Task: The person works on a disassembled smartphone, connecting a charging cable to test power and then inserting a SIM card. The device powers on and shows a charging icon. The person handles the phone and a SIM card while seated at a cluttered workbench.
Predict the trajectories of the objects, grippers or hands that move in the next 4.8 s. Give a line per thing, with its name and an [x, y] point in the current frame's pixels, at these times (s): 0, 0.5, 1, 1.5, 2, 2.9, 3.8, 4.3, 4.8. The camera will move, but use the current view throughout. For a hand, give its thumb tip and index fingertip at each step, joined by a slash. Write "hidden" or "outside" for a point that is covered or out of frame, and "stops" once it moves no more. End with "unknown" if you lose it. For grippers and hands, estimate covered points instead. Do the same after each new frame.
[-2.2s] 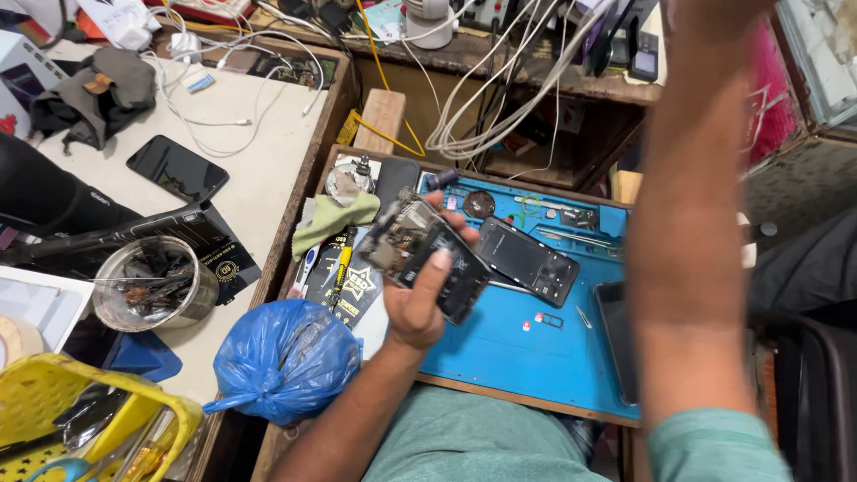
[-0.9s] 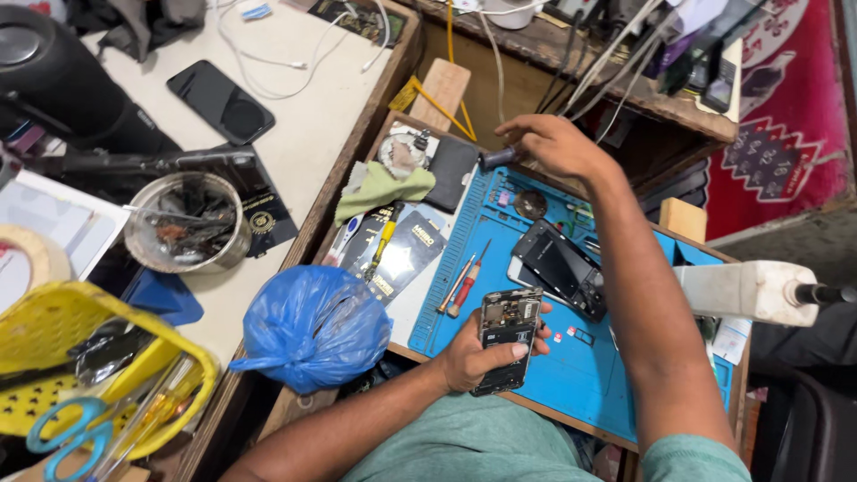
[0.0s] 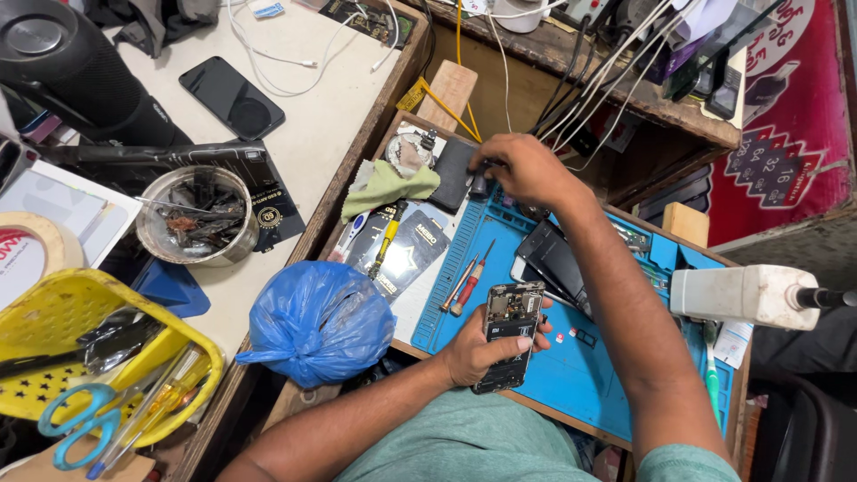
disassembled smartphone with exposed battery: [509, 336] [508, 334] [507, 334] [511, 332] [507, 331] [535, 291] [551, 61] [454, 61] [465, 87]
white multi-head charging cable: [609, 78] [609, 78] [609, 78] [598, 82] [604, 89] [704, 76] outside [641, 74] [669, 110]
left hand: [529, 343]/[547, 305] [528, 341]/[547, 304] [526, 341]/[545, 303] [528, 339]/[550, 302] [525, 338]/[547, 302] [557, 288]/[569, 251] [561, 41]/outside [433, 22]/outside [458, 52]/[469, 33]
right hand: [495, 177]/[476, 167] [496, 169]/[488, 157] [574, 134]/[571, 132] [577, 120]/[586, 104] [577, 139]/[576, 140] outside/[757, 4] [543, 161]/[538, 152] [708, 102]/[716, 96] [753, 55]/[780, 9]

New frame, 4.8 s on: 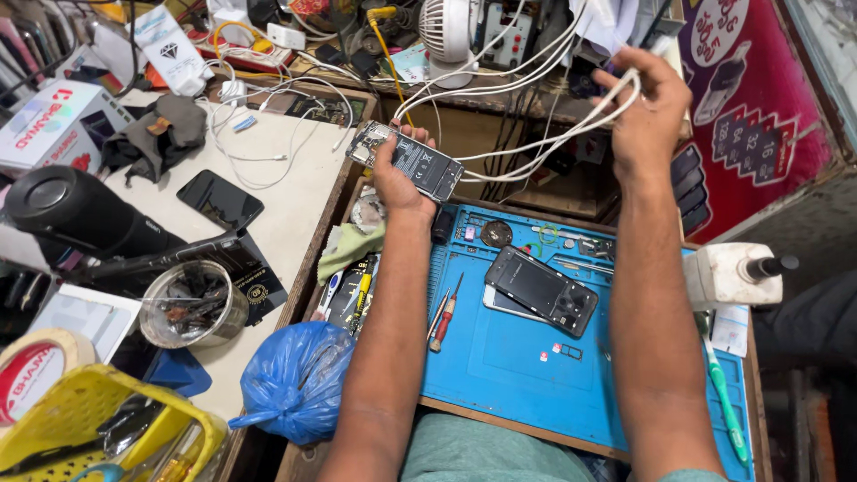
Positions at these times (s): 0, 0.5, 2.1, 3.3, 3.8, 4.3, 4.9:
disassembled smartphone with exposed battery: [406, 161] [461, 129] hidden [437, 338] [447, 341] [454, 343] [453, 346]
white multi-head charging cable: [542, 145] [571, 146] hidden [458, 252] stops
left hand: [391, 136]/[398, 120] [472, 104]/[469, 102] unknown
right hand: [617, 84]/[623, 47] [617, 75]/[618, 53] [593, 254]/[594, 217] [634, 387]/[695, 359] [629, 380]/[693, 360] [617, 361]/[616, 344] [614, 360]/[617, 343]

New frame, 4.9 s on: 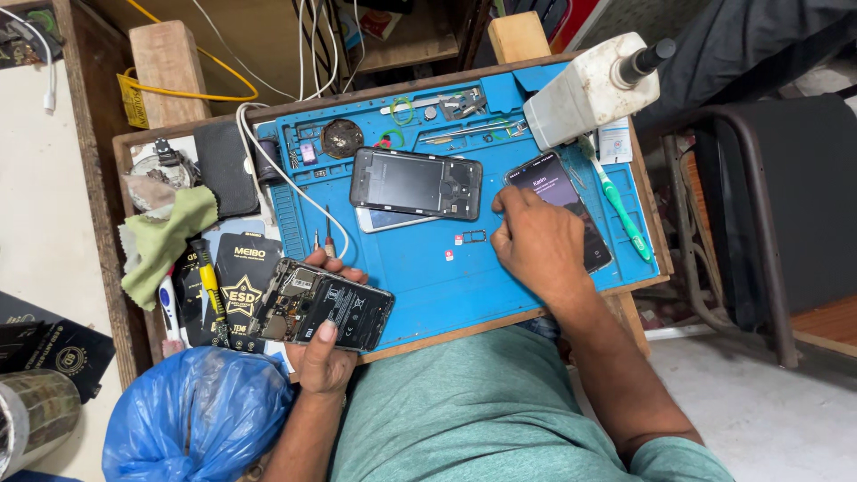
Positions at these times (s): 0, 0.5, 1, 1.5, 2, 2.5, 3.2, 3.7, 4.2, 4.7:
right hand: [505, 223]/[501, 205] [620, 184]/[631, 177] [639, 182]/[651, 172] [646, 177]/[649, 165] [635, 188]/[640, 165] [635, 177]/[637, 165] [580, 184]/[576, 159] [587, 179]/[584, 165] stops

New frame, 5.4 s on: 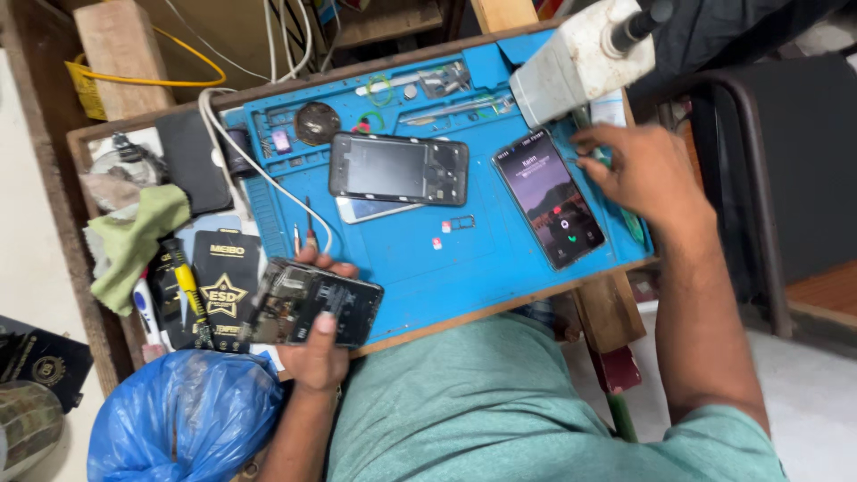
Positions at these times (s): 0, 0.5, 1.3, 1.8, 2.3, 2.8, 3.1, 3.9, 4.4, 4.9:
disassembled smartphone with exposed battery: [315, 305] [305, 305] [331, 261] [339, 259] [282, 274] [336, 291] [324, 295] [340, 294] [337, 288] [329, 282]
left hand: [335, 316]/[313, 253] [352, 315]/[307, 260] [340, 275]/[335, 229] [347, 292]/[345, 245] [322, 297]/[303, 241] [361, 308]/[337, 234] [349, 312]/[329, 237] [363, 316]/[340, 239] [330, 333]/[338, 238] [324, 325]/[339, 236]
right hand: [582, 167]/[579, 145] [304, 131]/[296, 106] outside outside [106, 80]/outside [597, 266]/[599, 209] [598, 273]/[608, 241] [646, 208]/[640, 200] [574, 243]/[576, 180] [546, 255]/[537, 169]

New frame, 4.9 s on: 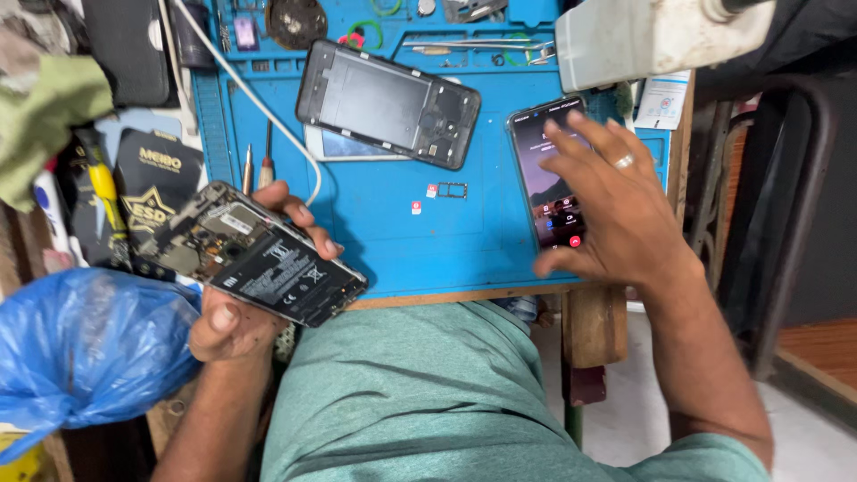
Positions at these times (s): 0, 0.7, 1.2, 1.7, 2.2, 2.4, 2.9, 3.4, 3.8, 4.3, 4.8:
disassembled smartphone with exposed battery: [254, 254] [272, 251] [273, 255] [269, 269] [263, 291] [270, 300] [266, 291] [281, 284] [275, 282] [254, 305] [208, 287]
white multi-head charging cable: [245, 88] [245, 88] [245, 88] [245, 88] [245, 88] [245, 88] [245, 88] [245, 88] [245, 88] [245, 88] [313, 104]
left hand: [230, 313]/[283, 194] [273, 301]/[309, 191] [277, 303]/[310, 188] [251, 307]/[303, 191] [211, 321]/[298, 206] [229, 331]/[316, 215] [225, 301]/[304, 214] [214, 290]/[276, 203] [222, 318]/[283, 220] [182, 332]/[288, 224] [76, 296]/[188, 198]
right hand: [527, 271]/[548, 161] [666, 223]/[676, 211] [657, 193]/[673, 176] [647, 198]/[672, 183] [396, 280]/[389, 249] [362, 266]/[335, 232] [350, 242]/[344, 228] [313, 262]/[291, 245] [317, 269]/[287, 250] [323, 258]/[298, 213] [323, 284]/[326, 261]

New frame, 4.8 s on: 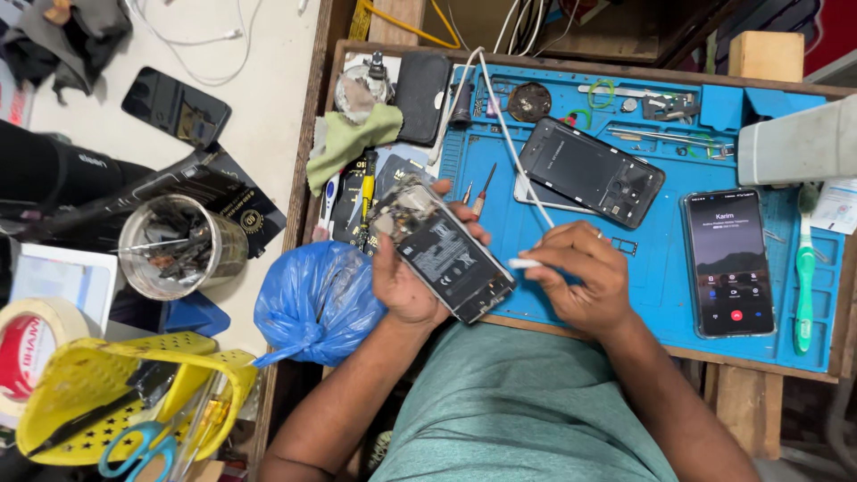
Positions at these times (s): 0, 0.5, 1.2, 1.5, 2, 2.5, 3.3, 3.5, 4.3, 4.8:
disassembled smartphone with exposed battery: [443, 250] [440, 208] [449, 213] [440, 212] [436, 212] [431, 212] [468, 216] [508, 193] [522, 186] [518, 194]
white multi-head charging cable: [510, 147] [513, 155] [517, 147] [519, 153] [512, 150] [513, 151] [504, 162] [492, 87] [499, 95] [500, 96]
left hand: [372, 232]/[445, 187] [385, 181]/[425, 149] [411, 185]/[442, 153] [406, 195]/[428, 147] [410, 190]/[427, 147] [431, 195]/[425, 146] [506, 218]/[459, 148] [522, 229]/[474, 151] [522, 241]/[491, 183] [524, 244]/[513, 213]
right hand: [523, 269]/[528, 252] [537, 271]/[552, 255] [530, 263]/[542, 248] [531, 267]/[542, 254] [528, 265]/[537, 250] [528, 270]/[538, 258] [503, 290]/[531, 255] [538, 264]/[542, 243] [564, 255]/[551, 234] [563, 256]/[552, 235]

